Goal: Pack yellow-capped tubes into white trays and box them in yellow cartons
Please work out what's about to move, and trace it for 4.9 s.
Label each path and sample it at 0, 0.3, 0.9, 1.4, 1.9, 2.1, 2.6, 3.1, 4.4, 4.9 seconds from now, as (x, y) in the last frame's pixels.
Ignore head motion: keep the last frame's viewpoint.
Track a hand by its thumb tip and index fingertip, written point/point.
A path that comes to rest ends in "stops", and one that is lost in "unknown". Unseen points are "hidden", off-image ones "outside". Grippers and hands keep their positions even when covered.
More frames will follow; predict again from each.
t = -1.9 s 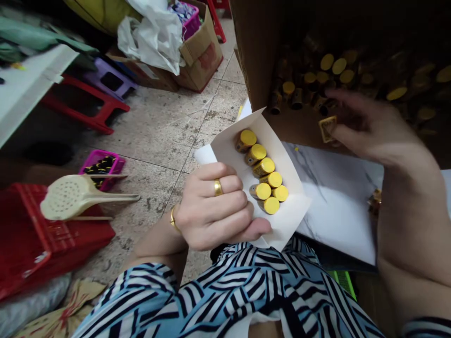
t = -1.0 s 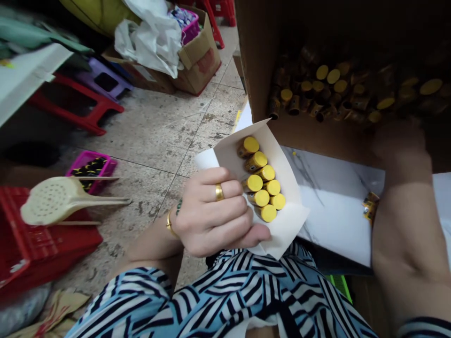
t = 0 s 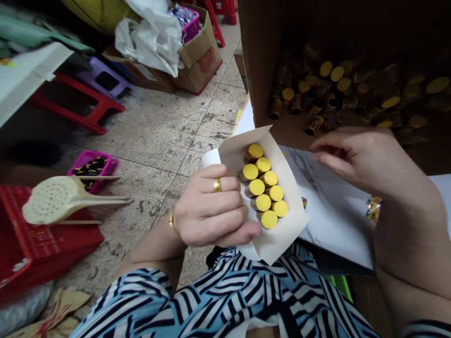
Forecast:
white cardboard tray: (259, 195) (255, 195) (271, 213) (276, 219) (276, 216) (262, 214) (263, 204) (258, 207) (254, 203) (266, 205)
yellow-capped tube: (255, 189) (247, 189) (264, 199) (268, 202) (273, 200) (262, 198) (257, 196) (250, 200) (247, 198) (245, 200)
yellow-capped tube: (249, 173) (240, 173) (259, 183) (262, 187) (267, 183) (262, 181) (251, 179) (244, 184) (239, 183) (256, 187)
yellow-capped tube: (304, 203) (300, 191) (287, 157) (267, 171) (262, 169) (259, 165) (247, 163) (237, 171) (227, 168) (248, 171)
yellow-capped tube: hidden hidden hidden hidden hidden hidden hidden (337, 115) (244, 231) (258, 221)
left hand: (259, 229)/(237, 220) (253, 226)/(232, 219) (278, 254)/(245, 237) (283, 266)/(245, 245) (271, 242)/(267, 217) (263, 227)/(256, 200) (250, 218)/(244, 203) (226, 241)/(225, 205) (242, 269)/(226, 225) (268, 252)/(244, 229)

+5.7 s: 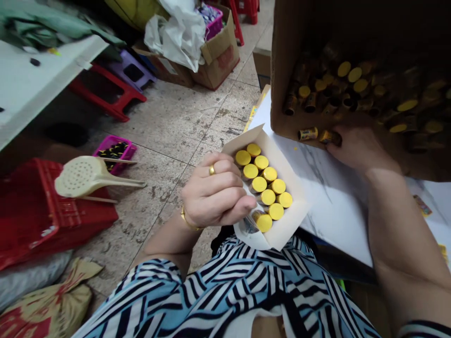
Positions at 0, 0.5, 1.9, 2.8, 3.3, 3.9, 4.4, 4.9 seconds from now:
white cardboard tray: (262, 190) (259, 203) (280, 208) (273, 198) (270, 191) (263, 199) (256, 192) (250, 192)
yellow-capped tube: (258, 185) (249, 199) hidden hidden hidden hidden hidden hidden
yellow-capped tube: (249, 172) (238, 185) hidden hidden hidden hidden hidden hidden
yellow-capped tube: (242, 159) (228, 171) hidden hidden hidden hidden hidden hidden
yellow-capped tube: (262, 222) (256, 239) (280, 237) (273, 230) (267, 227) (263, 228) (253, 228) (244, 228)
yellow-capped tube: (308, 134) (308, 134) (276, 170) (267, 167) (254, 165) hidden hidden hidden
yellow-capped tube: hidden hidden hidden hidden (313, 98) (251, 177) hidden hidden
left hand: (254, 201)/(236, 203) (252, 214)/(233, 216) (274, 212)/(270, 195) (261, 205)/(254, 198) (248, 204)/(242, 193) (235, 213)/(237, 197) (208, 212)/(230, 195) (213, 195)/(232, 188)

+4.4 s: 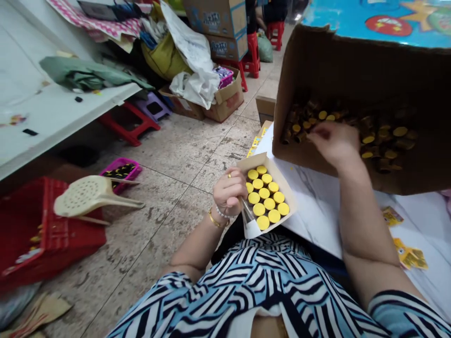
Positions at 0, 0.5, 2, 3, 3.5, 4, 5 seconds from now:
white cardboard tray: (264, 195) (259, 196) (266, 201) (262, 188) (271, 178) (268, 176) (262, 170)
yellow-capped tube: (262, 223) (255, 222) (266, 223) (260, 213) (269, 200) (269, 197) (268, 192)
yellow-capped tube: hidden hidden (252, 181) (243, 168) hidden hidden hidden
yellow-capped tube: hidden hidden hidden hidden (290, 145) (281, 181) (285, 177)
left hand: (234, 205)/(243, 200) (236, 194)/(245, 194) (240, 205)/(252, 200) (254, 201)/(245, 201) (267, 185)/(251, 188) unknown
right hand: (306, 141)/(308, 139) (318, 146)/(322, 137) (247, 187)/(242, 186) (295, 138)/(302, 134) (293, 150)/(292, 142) (280, 188)/(284, 185) (280, 169)/(277, 163)

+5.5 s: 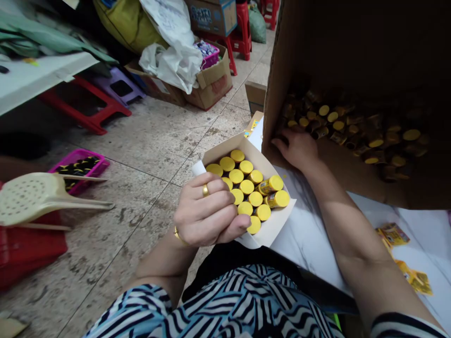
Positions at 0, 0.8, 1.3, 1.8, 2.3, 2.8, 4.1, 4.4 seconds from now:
white cardboard tray: (245, 192) (250, 191) (248, 189) (249, 192) (250, 191) (250, 192) (250, 207) (261, 209)
yellow-capped tube: (278, 199) (281, 199) (279, 199) (278, 201) (280, 200) (279, 205) (279, 220) (291, 225)
yellow-capped tube: (271, 185) (270, 186) (274, 184) (273, 185) (276, 187) (278, 189) (278, 203) (293, 209)
yellow-capped tube: hidden (267, 172) (266, 172) (265, 173) (267, 175) (270, 177) (268, 191) (271, 192)
yellow-capped tube: hidden hidden hidden (285, 141) (254, 159) (249, 169) hidden hidden
left hand: (249, 219)/(228, 219) (253, 215)/(233, 215) (254, 213)/(232, 215) (257, 218)/(233, 220) (254, 215)/(233, 219) (254, 212)/(231, 214) (262, 233)/(237, 235) (264, 228)/(240, 232)
right hand: (278, 138)/(280, 134) (265, 179)/(260, 171) (311, 138)/(317, 128) (284, 151)/(284, 125) (252, 167)/(255, 164) (287, 144)/(299, 152) (260, 177)/(255, 171) (264, 176)/(265, 179)

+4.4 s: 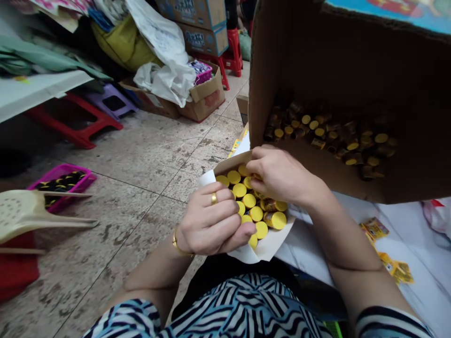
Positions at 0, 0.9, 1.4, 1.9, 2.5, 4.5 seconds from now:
white cardboard tray: (248, 207) (243, 207) (243, 208) (237, 205) (220, 223) (263, 206)
yellow-capped tube: (276, 220) (269, 221) (269, 221) (262, 216) hidden (285, 211)
yellow-capped tube: (277, 205) (270, 205) (270, 205) (261, 200) hidden (279, 198)
yellow-capped tube: (256, 190) (264, 192) (263, 192) hidden hidden (272, 186)
yellow-capped tube: (255, 175) (252, 178) (251, 177) (234, 169) (224, 174) (256, 167)
yellow-capped tube: hidden hidden (281, 154) (244, 178) hidden (264, 177)
left hand: (251, 224)/(229, 229) (243, 228)/(223, 232) (247, 229)/(223, 232) (236, 215)/(220, 223) (237, 207)/(219, 206) (262, 217)/(257, 208)
right hand: (251, 178)/(253, 181) (314, 141)/(325, 138) (282, 161)/(282, 144) (244, 182)/(234, 154) (256, 215)/(232, 170) unknown

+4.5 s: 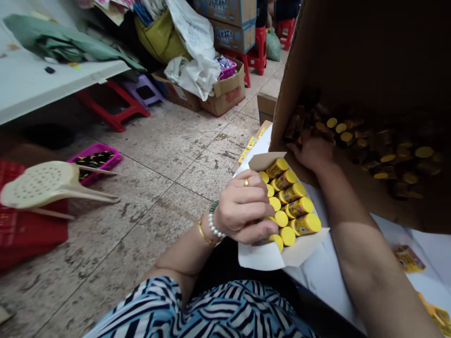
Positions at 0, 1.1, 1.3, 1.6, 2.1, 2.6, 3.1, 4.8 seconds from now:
white cardboard tray: (280, 214) (270, 208) (264, 206) (262, 211) (262, 213) (260, 210) (263, 217) (257, 220)
yellow-capped tube: (306, 224) (290, 225) (285, 224) (288, 227) (293, 232) (291, 229) (289, 237) (288, 242)
yellow-capped tube: (300, 207) (286, 207) (281, 207) (284, 209) (288, 213) (286, 211) (283, 217) (282, 222)
yellow-capped tube: (292, 192) (278, 192) (275, 192) (278, 194) (281, 197) (280, 196) (277, 199) hidden
yellow-capped tube: hidden (274, 169) (271, 161) (261, 180) (259, 184) (259, 184) (258, 185) (254, 190)
left hand: (278, 227)/(272, 215) (253, 213)/(249, 205) (253, 212)/(249, 206) (253, 207)/(249, 205) (251, 206)/(249, 207) (254, 207)/(250, 206) (251, 209)/(248, 209) (247, 209)/(241, 211)

